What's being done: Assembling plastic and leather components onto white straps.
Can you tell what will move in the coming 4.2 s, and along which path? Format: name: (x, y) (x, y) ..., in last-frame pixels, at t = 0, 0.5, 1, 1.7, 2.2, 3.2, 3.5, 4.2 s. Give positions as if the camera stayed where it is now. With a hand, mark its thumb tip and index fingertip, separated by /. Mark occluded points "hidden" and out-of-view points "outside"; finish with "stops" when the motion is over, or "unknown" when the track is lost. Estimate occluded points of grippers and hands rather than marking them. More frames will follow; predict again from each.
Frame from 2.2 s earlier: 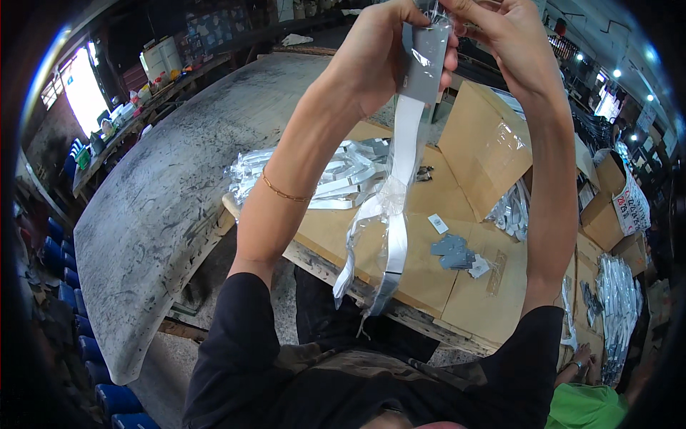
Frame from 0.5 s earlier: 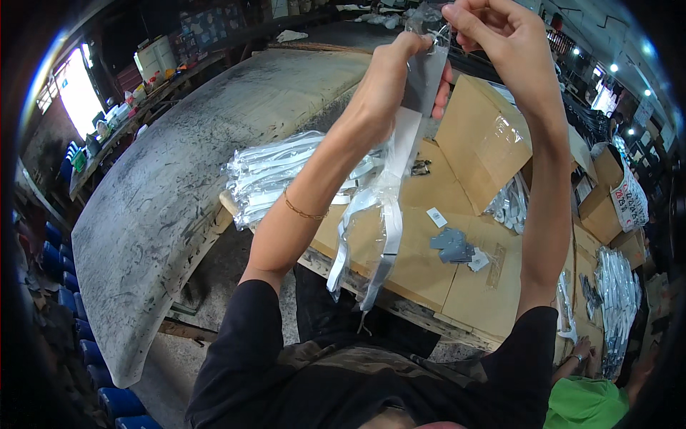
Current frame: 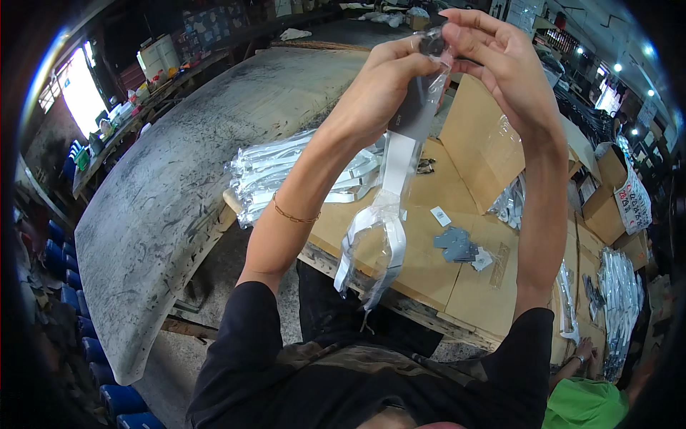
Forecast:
left hand: (434, 54)/(448, 66) (425, 70)/(457, 90) (425, 56)/(450, 83) (419, 72)/(433, 85) (434, 97)/(438, 124) (408, 83)/(446, 129) (411, 87)/(443, 126) (426, 114)/(442, 135)
right hand: (452, 27)/(439, 25) (447, 22)/(445, 22) (463, 21)/(453, 21) (433, 66)/(434, 10) outside (435, 26)/(438, 25) (448, 22)/(444, 27) (432, 25)/(437, 32)

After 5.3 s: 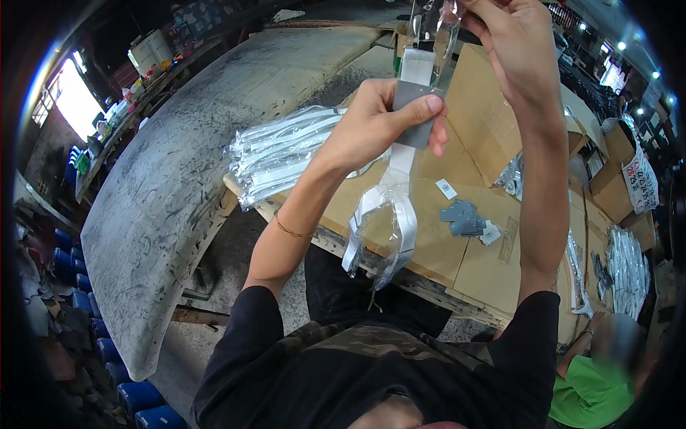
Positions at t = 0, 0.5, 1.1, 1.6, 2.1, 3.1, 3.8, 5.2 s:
white Y-shaped strap in clear plastic sleeve: (396, 180) (418, 167) (416, 148) (304, 113) (328, 118) (310, 121) (307, 104) hidden
left hand: (438, 100)/(443, 114) (439, 199)/(454, 177) (348, 279)/(360, 262) (219, 141)/(217, 138) (300, 124)/(296, 108) (360, 129)/(361, 123) (372, 89)/(362, 80) (390, 175)/(390, 170)
right hand: outside outside outside (426, 93)/(424, 95) (413, 115)/(417, 113) (415, 239)/(417, 238) (417, 241)/(418, 239) (413, 235)/(415, 233)

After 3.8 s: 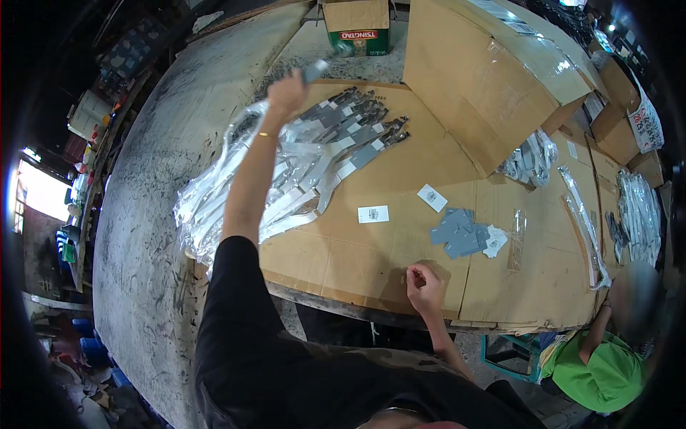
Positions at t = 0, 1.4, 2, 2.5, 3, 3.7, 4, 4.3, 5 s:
white strap with black hook in clear plastic sleeve: hidden hidden hidden (538, 137) (606, 117) hidden outside (304, 385) (331, 378)
grey and white hang tag: (373, 214) (368, 201) (378, 206) (377, 208) (379, 206) (381, 221) stops
left hand: (310, 85)/(295, 78) (361, 193)/(360, 184) (375, 202)/(369, 193) (374, 205)/(364, 196) (377, 201)/(365, 194) (369, 227)/(355, 209) outside (292, 402)/(276, 377) (278, 371)/(260, 346)
right hand: (410, 271)/(411, 268) (404, 263)/(406, 260) (431, 258)/(430, 253) (528, 149)/(537, 147) (637, 133)/(636, 134) unknown

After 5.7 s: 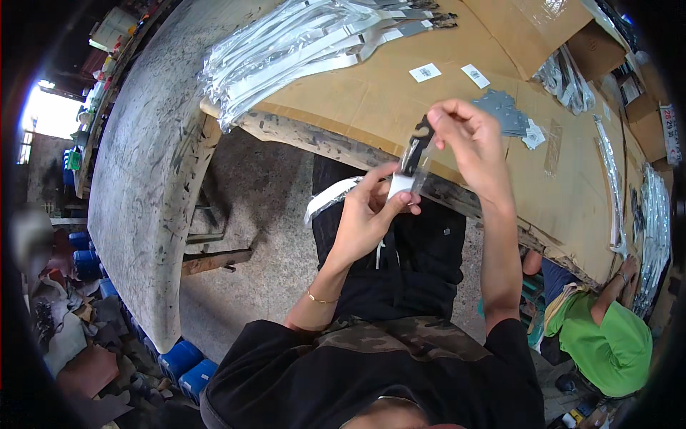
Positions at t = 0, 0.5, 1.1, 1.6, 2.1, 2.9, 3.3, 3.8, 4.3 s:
white strap with black hook in clear plastic sleeve: (386, 195) (369, 195) (361, 191) (333, 197) (318, 168) (349, 183) (349, 187) (378, 169) (383, 174)
grey and white hang tag: (424, 73) (424, 73) (424, 73) (424, 73) (408, 57) (426, 320) (473, 237) (414, 226) (443, 206)
left hand: (407, 192)/(408, 174) (391, 200)/(400, 199) (367, 205)/(377, 194) (336, 206)/(347, 191) (322, 171)/(333, 160) (349, 179)/(357, 163) (348, 187)/(356, 172) (386, 172)/(396, 150) (395, 187)/(404, 163)
right hand: (431, 116)/(426, 119) (412, 146)/(407, 151) (450, 52)/(449, 53) (456, 57)/(451, 55) (432, 45)/(433, 47) (582, 423)/(584, 393) (616, 344)/(631, 329) (443, 185)/(442, 157) (430, 168)/(422, 147)

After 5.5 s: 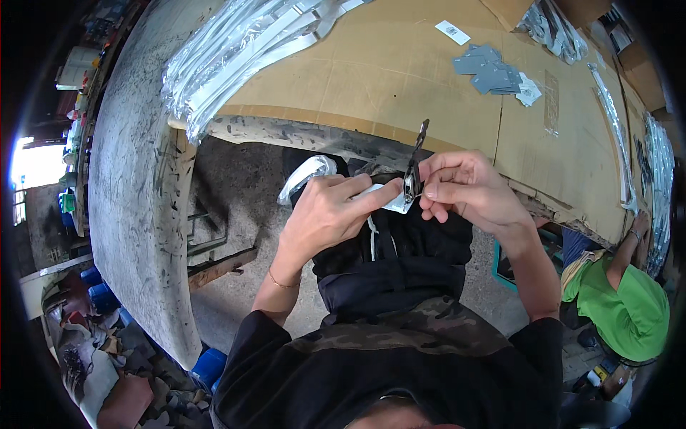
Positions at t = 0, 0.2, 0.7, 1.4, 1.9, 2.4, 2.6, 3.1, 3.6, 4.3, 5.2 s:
white strap with black hook in clear plastic sleeve: (375, 195) (376, 195) (375, 191) (385, 189) (388, 191) (387, 186) (392, 186) (385, 193) (382, 183) (389, 190) (388, 181)
grey and white hang tag: hidden hidden hidden (389, 222) (402, 224) (415, 215) (420, 212) (433, 204) (408, 192) (415, 197) (415, 209)
left hand: (362, 205)/(389, 189) (379, 204)/(401, 181) (377, 199)/(392, 178) (378, 191)/(388, 167) (408, 209)/(397, 180) (400, 195)/(398, 185) (396, 193)/(399, 194) (395, 193)/(405, 203) (400, 183)/(408, 179) (405, 207)/(412, 187) (404, 176)/(412, 196)
right hand: (428, 193)/(416, 180) (433, 185)/(422, 178) (427, 186)/(424, 180) (408, 192)/(394, 169) (417, 190)/(406, 175) (415, 190)/(406, 183) (424, 186)/(415, 181) (489, 145)/(484, 143) (438, 185)/(431, 178) (432, 180)/(431, 173) (424, 185)/(432, 172)

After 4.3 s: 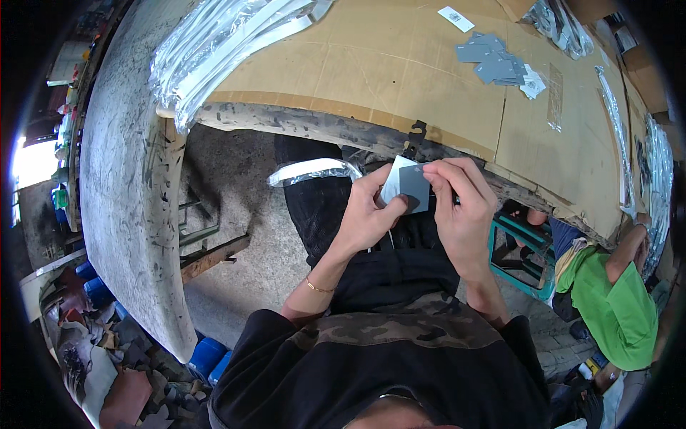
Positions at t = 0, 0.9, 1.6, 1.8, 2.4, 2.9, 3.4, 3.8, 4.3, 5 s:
grey and white hang tag: (414, 189) (414, 201) hidden hidden hidden hidden (418, 217) (414, 213) (413, 221) (416, 173)
left hand: (404, 199)/(411, 178) (404, 168)/(412, 189) (407, 186)/(402, 190) (403, 193)/(398, 193) (409, 199)/(408, 194) (405, 193)/(411, 185) (404, 189)/(411, 183) (405, 189)/(413, 183) (402, 191)/(409, 185) (408, 195)/(407, 186)
right hand: (433, 174)/(433, 166) (425, 178)/(434, 166) (423, 188)/(431, 179) (421, 188)/(428, 178) (424, 193)/(429, 184) (421, 189)/(426, 178) (423, 192)/(427, 181) (423, 192)/(430, 179) (417, 196)/(418, 181) (423, 163)/(423, 142)

